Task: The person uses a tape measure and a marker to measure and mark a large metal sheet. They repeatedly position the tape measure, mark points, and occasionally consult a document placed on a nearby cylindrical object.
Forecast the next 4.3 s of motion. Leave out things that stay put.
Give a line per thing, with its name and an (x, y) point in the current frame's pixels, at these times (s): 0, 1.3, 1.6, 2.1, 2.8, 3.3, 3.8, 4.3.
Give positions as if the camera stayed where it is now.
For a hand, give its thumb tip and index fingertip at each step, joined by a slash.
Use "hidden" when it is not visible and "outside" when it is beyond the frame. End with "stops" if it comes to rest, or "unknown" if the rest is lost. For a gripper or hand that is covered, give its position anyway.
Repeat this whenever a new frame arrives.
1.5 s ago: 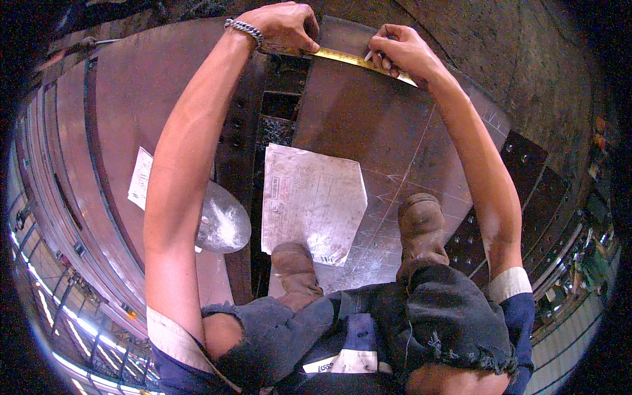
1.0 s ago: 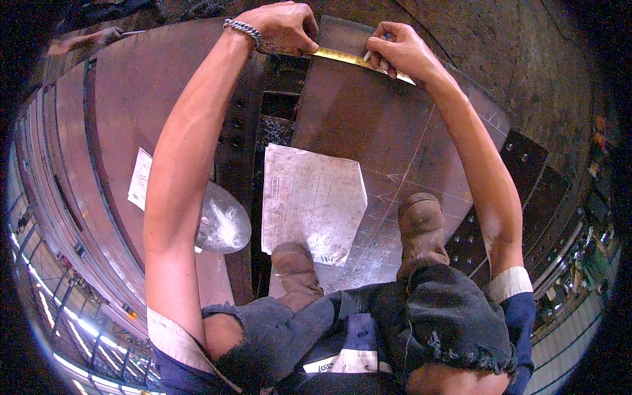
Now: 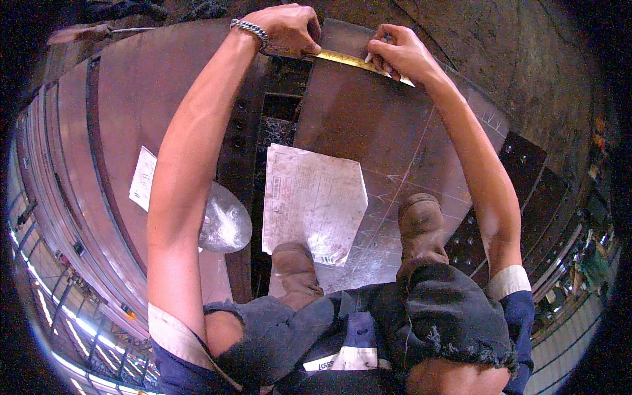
white chalk marker: (369, 57) (369, 57) (370, 57) (385, 28) (379, 75) (379, 74) (376, 58) (372, 56)
right hand: (366, 43)/(373, 49) (366, 43)/(371, 49) (365, 43)/(371, 48) (384, 29)/(391, 29) (378, 79)/(373, 65) (378, 77)/(374, 65) (378, 68)/(381, 56) (372, 56)/(379, 53)

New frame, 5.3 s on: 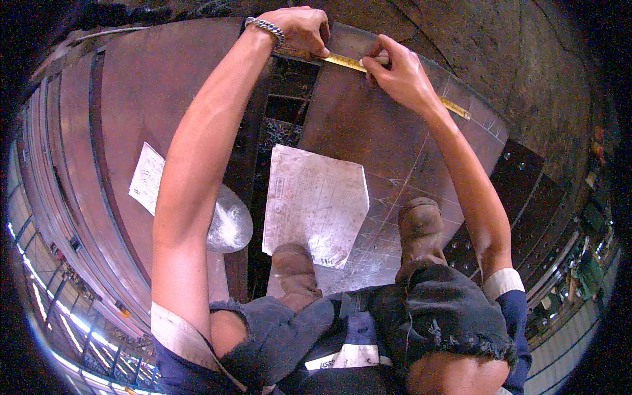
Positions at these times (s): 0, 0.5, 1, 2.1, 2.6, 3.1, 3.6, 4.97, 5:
white chalk marker: (369, 61) (359, 57) (359, 57) (358, 57) (370, 18) (357, 58) (357, 57) hidden hidden
left hand: (325, 56)/(318, 37) (327, 56)/(313, 45) (327, 55)/(315, 46) (327, 55)/(314, 47) (327, 57)/(315, 51) (328, 56)/(316, 46) (329, 56)/(319, 44) (327, 55)/(313, 55) (327, 55)/(313, 55)
right hand: (367, 58)/(374, 55) (360, 45)/(363, 51) (356, 44)/(361, 52) (353, 45)/(358, 52) (365, 19)/(373, 18) (354, 45)/(359, 52) (355, 45)/(362, 51) (368, 80)/(368, 67) (368, 79)/(368, 67)

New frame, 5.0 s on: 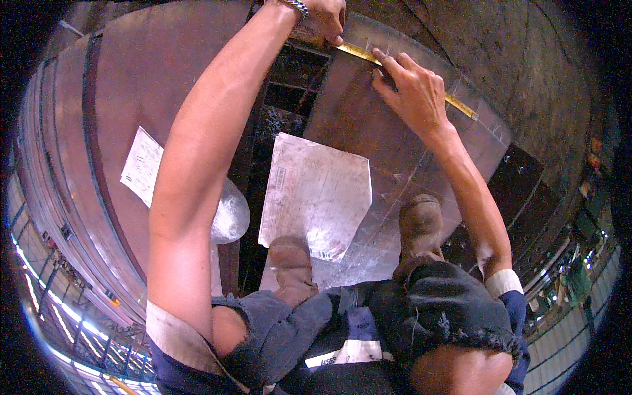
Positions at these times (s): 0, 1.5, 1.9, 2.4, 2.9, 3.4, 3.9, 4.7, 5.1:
yellow tape measure: (352, 49) (404, 205) (433, 261) (480, 171) (482, 124) (486, 120) (483, 121) (457, 163) (442, 170)
left hand: (341, 45)/(326, 44) (415, 166)/(412, 163) (439, 220)/(438, 209) (291, 127)/(294, 122) (248, 130)/(249, 126) (253, 135)/(254, 133) (248, 133)/(249, 130) (246, 141)/(245, 131) (282, 166)/(264, 139)
right hand: (381, 73)/(382, 61) (360, 251)/(417, 180) (398, 295)/(446, 262) (474, 187)/(484, 161) (478, 141)/(487, 117) (481, 137)/(488, 101) (480, 135)/(486, 100) (446, 172)/(459, 143) (428, 180)/(446, 155)

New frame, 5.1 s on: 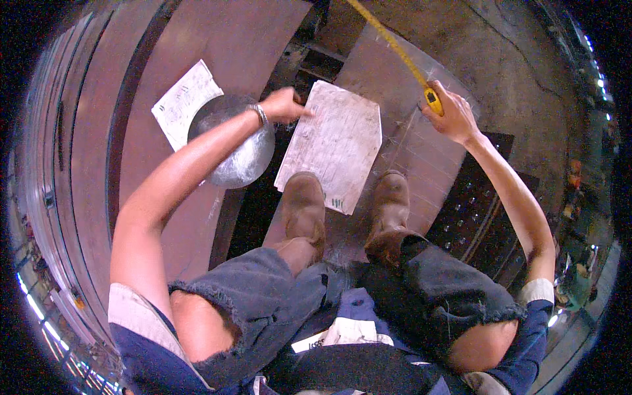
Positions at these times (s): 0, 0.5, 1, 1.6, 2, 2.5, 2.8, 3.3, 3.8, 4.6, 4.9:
yellow tape measure: (433, 100) (483, 137) (549, 231) (445, 191) (423, 190) (442, 210) (449, 262) (443, 256) (357, 208) (260, 173) (257, 217)
smudged paper document: (331, 146) (350, 54) (402, 12) outside (200, 85) (218, 102) (215, 106) (210, 104) stops
left hand: (311, 115)/(296, 100) (330, 42)/(327, 37) outside outside (155, 58)/(147, 33) (190, 89)/(186, 79) (186, 91)/(183, 82) (316, 111)/(321, 85) (361, 239)/(381, 184) (274, 177)/(269, 172) (267, 211)/(266, 208)
right hand: (425, 107)/(432, 91) (478, 143)/(490, 129) (543, 226)/(557, 218) (452, 185)/(448, 179) (437, 181)/(427, 173) (455, 204)/(447, 193) (467, 263)/(456, 250) (467, 250)/(461, 238) (371, 198)/(379, 179) (420, 234)/(429, 238) (417, 248)/(420, 249)

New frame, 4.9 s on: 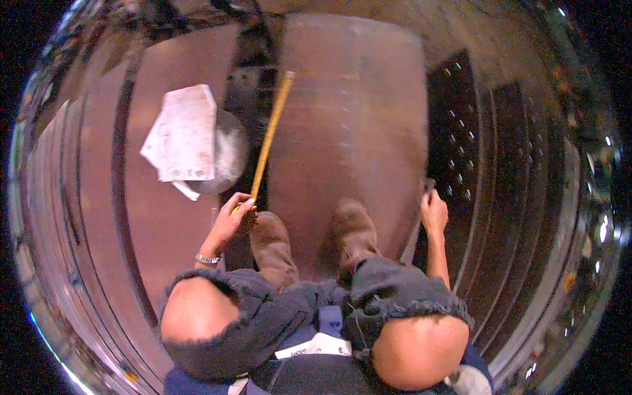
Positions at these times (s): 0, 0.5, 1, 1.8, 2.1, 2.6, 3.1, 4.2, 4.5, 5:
yellow tape measure: (247, 208) (254, 210) (264, 211) (276, 195) (267, 186) (259, 167) (259, 143) (271, 150) (266, 148) (258, 148)
white chalk marker: hidden hidden hidden (434, 198) (445, 192) (447, 177) (439, 163) (436, 164) (438, 171) hidden
left hand: (253, 199)/(254, 199) (267, 213)/(261, 203) (277, 211)/(270, 206) (285, 196)/(277, 188) (270, 184)/(263, 177) (261, 164)/(254, 159) (259, 142)/(253, 140) (273, 150)/(265, 139) (269, 149)/(261, 142) (256, 146)/(249, 142)
right hand: (427, 197)/(431, 199) (412, 245)/(414, 250) (416, 235)/(423, 241) (431, 195)/(430, 205) (444, 190)/(440, 198) (448, 175)/(445, 177) (439, 163)/(437, 160) (434, 162)/(442, 160) (432, 167)/(439, 167) (424, 165)/(429, 168)

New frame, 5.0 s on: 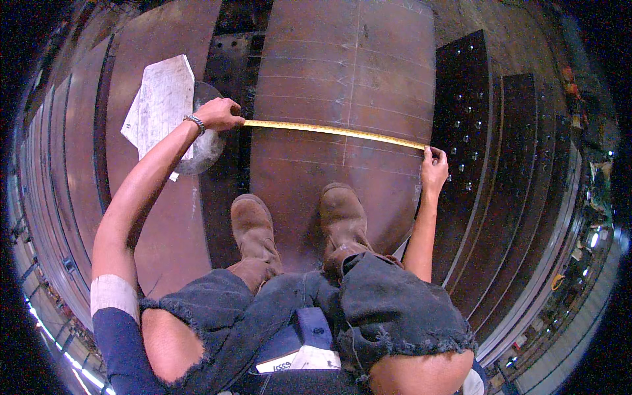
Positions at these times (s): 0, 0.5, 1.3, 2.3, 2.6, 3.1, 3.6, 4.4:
yellow tape measure: (242, 121) (241, 121) (195, 100) (133, 148) (130, 143) (137, 139) (143, 138) (159, 130)
white chalk marker: hidden hidden (361, 170) (370, 130) (371, 104) (379, 92) (407, 54) (267, 38)
left hand: (240, 120)/(233, 115) (243, 121)/(235, 109) (200, 96)/(199, 100) (132, 145)/(133, 152) (129, 140)/(131, 146) (137, 135)/(139, 141) (135, 142)/(135, 143) (154, 113)/(161, 115)
right hand: (428, 146)/(432, 150) (429, 142)/(431, 143) (373, 182)/(363, 169) (383, 147)/(372, 127) (382, 126)/(372, 105) (389, 110)/(378, 87) (402, 74)/(393, 54) (265, 38)/(276, 34)

